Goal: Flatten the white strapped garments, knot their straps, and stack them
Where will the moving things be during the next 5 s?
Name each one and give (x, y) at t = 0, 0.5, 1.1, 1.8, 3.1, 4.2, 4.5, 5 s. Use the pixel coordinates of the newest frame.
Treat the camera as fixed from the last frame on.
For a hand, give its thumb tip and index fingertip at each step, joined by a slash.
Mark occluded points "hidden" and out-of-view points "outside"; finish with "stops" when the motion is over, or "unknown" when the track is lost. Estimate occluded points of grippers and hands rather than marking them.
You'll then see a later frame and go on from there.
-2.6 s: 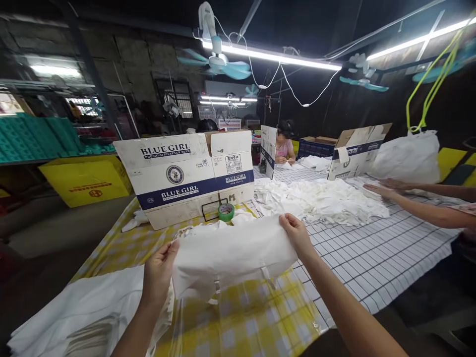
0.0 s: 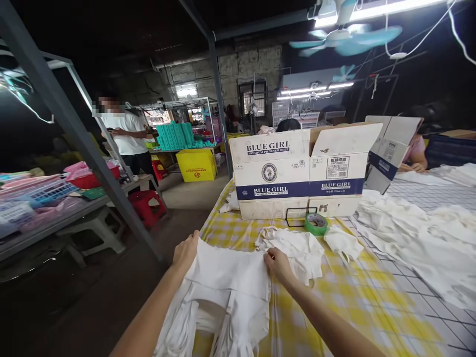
white strapped camisole: (223, 281) (230, 270) (219, 276) stops
white strapped camisole: hidden hidden (295, 253) (394, 334) outside outside outside outside
left hand: (195, 241)/(197, 240) (200, 242)/(201, 235) (281, 299)/(284, 276) (352, 346)/(351, 344) outside outside (325, 326)/(323, 333) (299, 303)/(303, 291)
right hand: (268, 255)/(268, 262) (273, 252)/(271, 252) (301, 233)/(300, 238) (439, 248)/(425, 253) (401, 315)/(404, 323) (467, 322)/(467, 328) outside (360, 335)/(350, 326)

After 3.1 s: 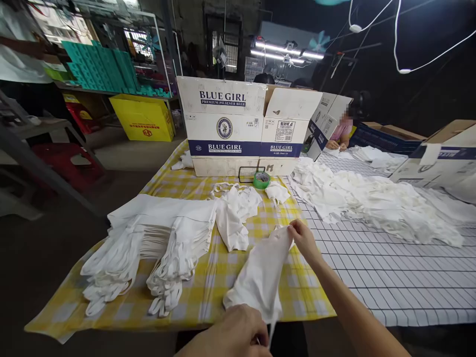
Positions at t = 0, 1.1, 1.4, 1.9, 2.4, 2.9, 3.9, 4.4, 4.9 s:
white strapped camisole: (262, 273) (286, 269) (285, 258) (270, 263) (271, 262) (347, 295) (367, 268) (414, 263) (444, 318)
left hand: (264, 329)/(263, 324) (252, 265)/(252, 268) (241, 237)/(240, 242) (232, 232)/(236, 225) (253, 222)/(258, 216) (274, 265)/(273, 264) (281, 252)/(283, 252) (280, 199)/(280, 189) (229, 255)/(203, 248)
right hand: (291, 227)/(292, 231) (318, 223)/(318, 226) (329, 225)/(329, 229) (267, 242)/(262, 239) (257, 253)/(258, 252) (432, 253)/(430, 255) (445, 230)/(441, 227) outside outside

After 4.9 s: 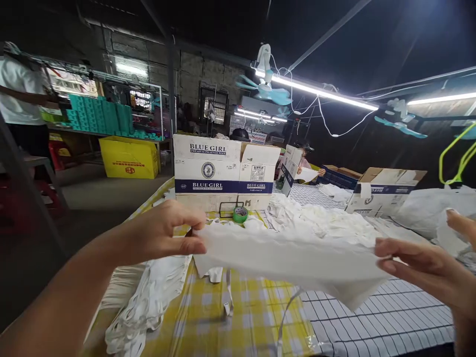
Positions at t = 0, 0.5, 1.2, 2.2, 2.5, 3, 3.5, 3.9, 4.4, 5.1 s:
white strapped camisole: (290, 260) (263, 302) (248, 296) (247, 285) (246, 287) (242, 296) (241, 291) (240, 285) stops
left hand: (201, 245)/(187, 245) (200, 264)/(187, 276) (217, 263)/(215, 270) (218, 280)/(223, 267) (212, 296)/(218, 287) (201, 300)/(199, 303) (207, 272)/(205, 274) (229, 294)/(233, 274) (263, 296)/(266, 277) (224, 302)/(227, 280)
right hand: (386, 264)/(387, 252) (320, 271)/(322, 276) (280, 274)/(278, 277) (274, 267)/(274, 256) (277, 291)/(272, 275) (276, 272)/(277, 274) (273, 263)/(275, 265) (263, 272)/(262, 259) (273, 278)/(272, 266) (269, 268)/(267, 257)

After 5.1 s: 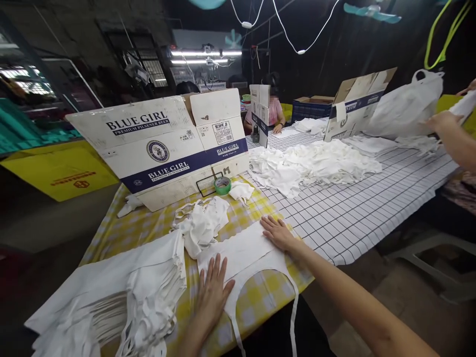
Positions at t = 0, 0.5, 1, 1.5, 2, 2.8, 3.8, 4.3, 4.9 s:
left hand: (230, 279)/(226, 259) (199, 271)/(196, 268) (211, 254)/(208, 251) (204, 256)/(199, 247) (268, 270)/(270, 249) (270, 268)/(270, 249) (300, 262)/(312, 279) (259, 253)/(262, 254) (260, 248)/(262, 249)
right hand: (264, 231)/(260, 220) (267, 224)/(268, 222) (271, 225)/(271, 223) (277, 230)/(276, 233) (298, 303)/(292, 311) (389, 311)/(378, 310) (301, 265)/(292, 265) (278, 246)/(278, 250) (271, 244)/(264, 248)

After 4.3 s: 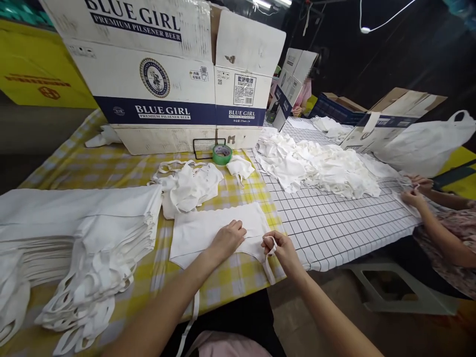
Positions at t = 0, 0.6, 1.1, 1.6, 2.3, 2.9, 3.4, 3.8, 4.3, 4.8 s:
white strapped camisole: (218, 233) (218, 234) (217, 235) (218, 236) (218, 236) (222, 238) (219, 240) (216, 243) (204, 254) (207, 250)
left hand: (242, 237)/(244, 239) (244, 232)/(245, 234) (243, 233)/(245, 236) (243, 234)/(244, 237) (241, 244)/(250, 236) (198, 258)/(209, 236) (194, 268)/(207, 248) (194, 268)/(206, 248) outside (215, 319)/(218, 329)
right hand: (267, 238)/(264, 241) (257, 232)/(248, 234) (252, 230)/(245, 234) (247, 234)/(245, 238) (274, 290)/(272, 277) (210, 344)/(208, 318) (236, 356)/(230, 351) outside outside (225, 305)/(216, 308)

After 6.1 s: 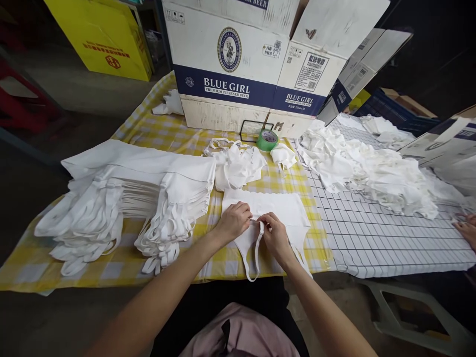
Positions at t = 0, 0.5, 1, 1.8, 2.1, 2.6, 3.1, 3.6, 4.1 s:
left hand: (250, 219)/(251, 219) (253, 216)/(252, 219) (251, 217)/(250, 220) (248, 230)/(256, 222) (247, 228)/(253, 228) (243, 227)/(256, 223) (243, 226)/(256, 223) (246, 223)/(256, 220) (267, 232)/(273, 213)
right hand: (265, 223)/(258, 222) (264, 218)/(257, 219) (259, 217)/(252, 217) (261, 248)/(264, 237) (250, 248)/(252, 248) (257, 287)/(264, 270) (263, 288)/(260, 278) (265, 305)/(254, 292) (287, 219)/(287, 204)

